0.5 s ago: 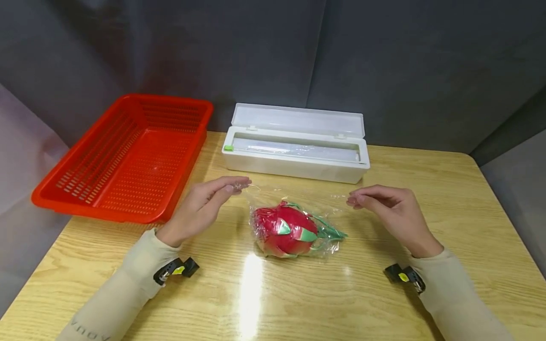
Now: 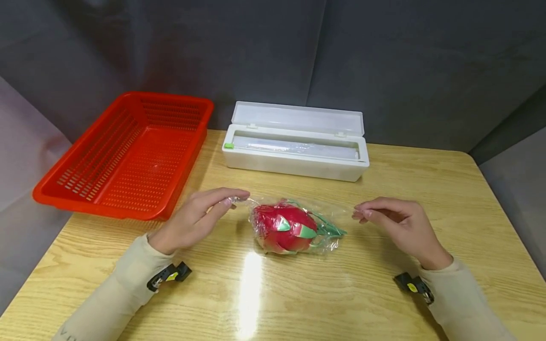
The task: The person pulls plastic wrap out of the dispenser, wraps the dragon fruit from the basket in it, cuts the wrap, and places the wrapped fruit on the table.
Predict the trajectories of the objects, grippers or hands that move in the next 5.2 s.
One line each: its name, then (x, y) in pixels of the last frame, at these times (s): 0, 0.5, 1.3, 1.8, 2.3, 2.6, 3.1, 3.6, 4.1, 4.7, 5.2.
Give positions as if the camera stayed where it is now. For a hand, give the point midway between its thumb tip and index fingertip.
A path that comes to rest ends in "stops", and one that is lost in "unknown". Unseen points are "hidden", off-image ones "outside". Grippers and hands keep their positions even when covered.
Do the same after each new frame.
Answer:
left hand: (249, 198) (248, 215) (252, 229) (253, 237) (262, 204) (277, 201) (278, 214) (277, 217) (265, 219) (260, 222) (260, 226)
right hand: (367, 211) (364, 231) (351, 244) (341, 247) (329, 219) (317, 222) (315, 228) (329, 231) stops

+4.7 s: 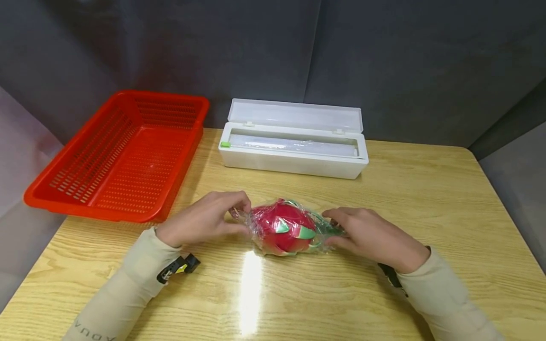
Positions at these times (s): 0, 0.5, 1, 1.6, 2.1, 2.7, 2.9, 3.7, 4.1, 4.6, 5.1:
left hand: (258, 223) (258, 227) (258, 231) (261, 225) (271, 218) (270, 219) (271, 219) (279, 224) (280, 225) (277, 224) (278, 220)

